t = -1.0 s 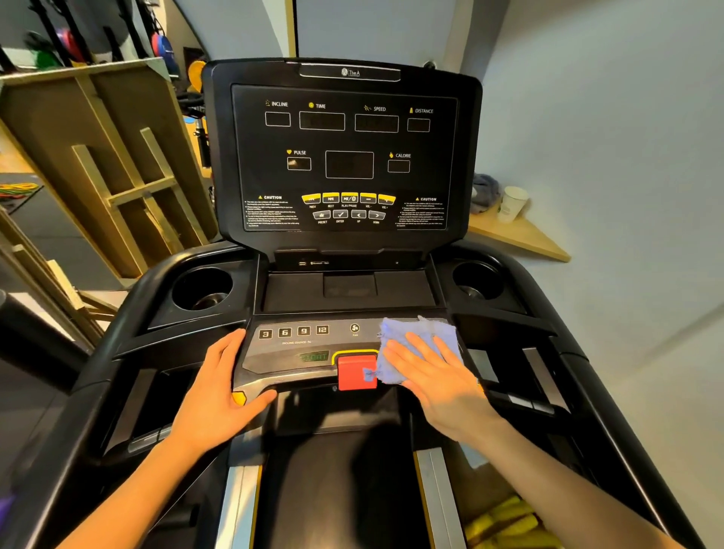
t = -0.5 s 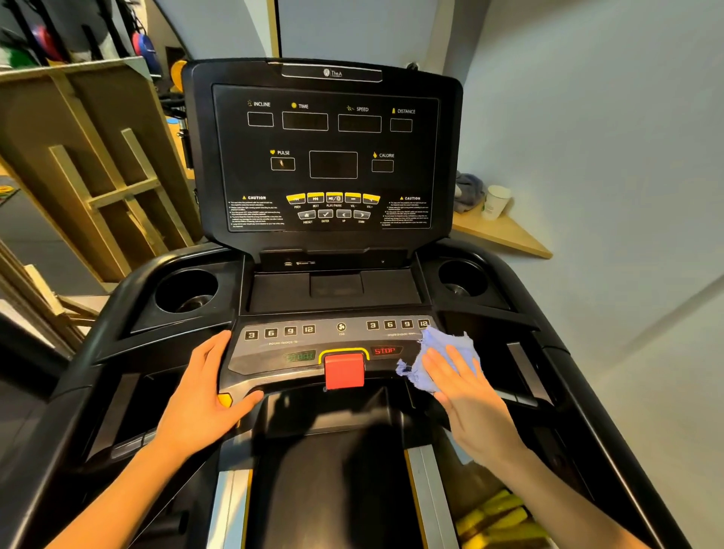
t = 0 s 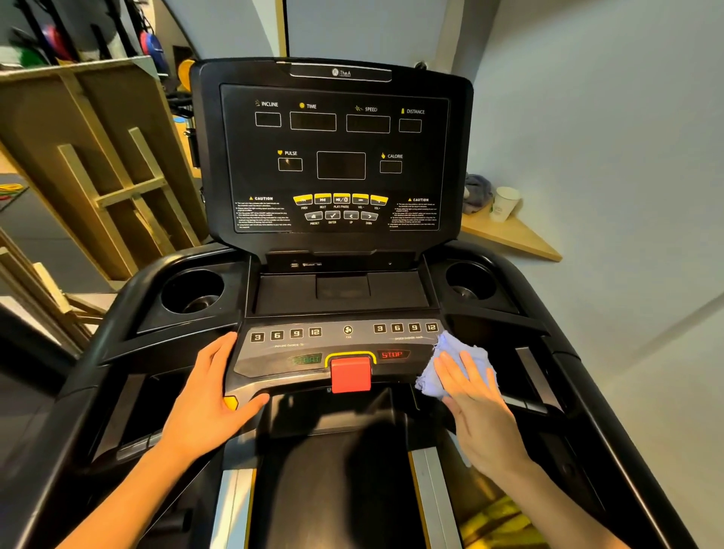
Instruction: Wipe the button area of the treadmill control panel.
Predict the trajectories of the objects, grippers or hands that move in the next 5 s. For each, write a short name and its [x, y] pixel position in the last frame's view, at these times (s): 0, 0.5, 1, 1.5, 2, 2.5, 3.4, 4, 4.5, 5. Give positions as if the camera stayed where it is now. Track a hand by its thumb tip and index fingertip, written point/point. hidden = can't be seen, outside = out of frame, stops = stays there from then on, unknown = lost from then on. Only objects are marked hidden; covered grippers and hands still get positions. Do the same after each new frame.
light blue rag: [455, 364] [437, 323] [392, 329] [285, 346] [254, 375] [255, 391] [377, 369] [453, 376] [443, 354] [438, 330]
left hand: [268, 398]/[237, 333] [266, 397]/[233, 333] [263, 400]/[233, 333] [253, 421]/[227, 347] [241, 427]/[240, 370] [242, 433]/[225, 356] [245, 435]/[221, 347] [245, 436]/[223, 348] [246, 436]/[221, 347] [254, 398]/[220, 338]
right hand: [438, 399]/[437, 369] [427, 339]/[434, 307] [352, 327]/[366, 296] [255, 367]/[251, 317] [224, 413]/[208, 372] [256, 436]/[211, 414] [399, 403]/[360, 372] [453, 426]/[434, 383] [437, 379]/[427, 340] [421, 340]/[417, 310]

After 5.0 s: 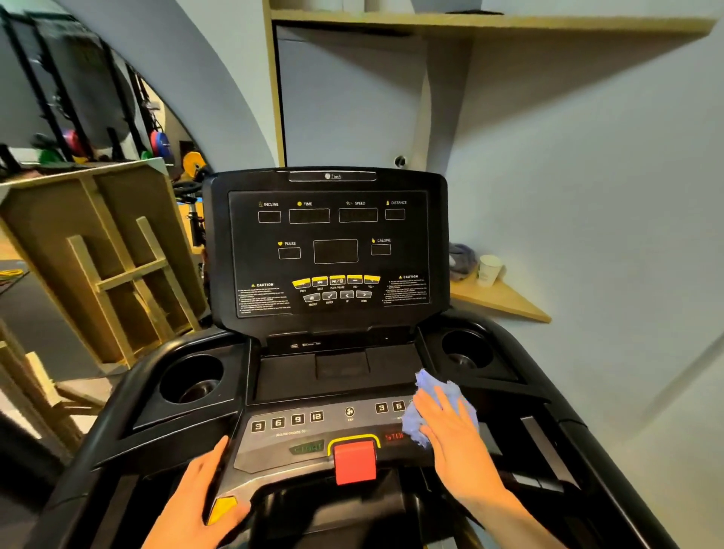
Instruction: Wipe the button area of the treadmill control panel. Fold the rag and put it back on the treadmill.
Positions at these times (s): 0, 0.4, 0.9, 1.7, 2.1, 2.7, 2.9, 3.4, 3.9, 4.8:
light blue rag: [439, 408] [381, 401] [367, 407] [365, 401] [353, 346] [345, 327] [348, 354] [345, 367] [346, 371] [345, 363]
left hand: [254, 498]/[219, 430] [290, 443]/[262, 403] [345, 443]/[343, 408] [342, 423]/[342, 424] [328, 335]/[333, 334] [317, 314]/[321, 311] [319, 361]/[322, 358] [321, 359]/[323, 361] [324, 362]/[323, 356] [333, 386]/[332, 385]
right hand: [423, 419]/[416, 387] [361, 457]/[352, 414] [386, 411]/[377, 396] [400, 428]/[401, 426] [383, 329]/[374, 328] [372, 317]/[364, 315] [374, 363]/[370, 366] [372, 358]/[374, 365] [370, 351]/[373, 347] [372, 384]/[370, 379]

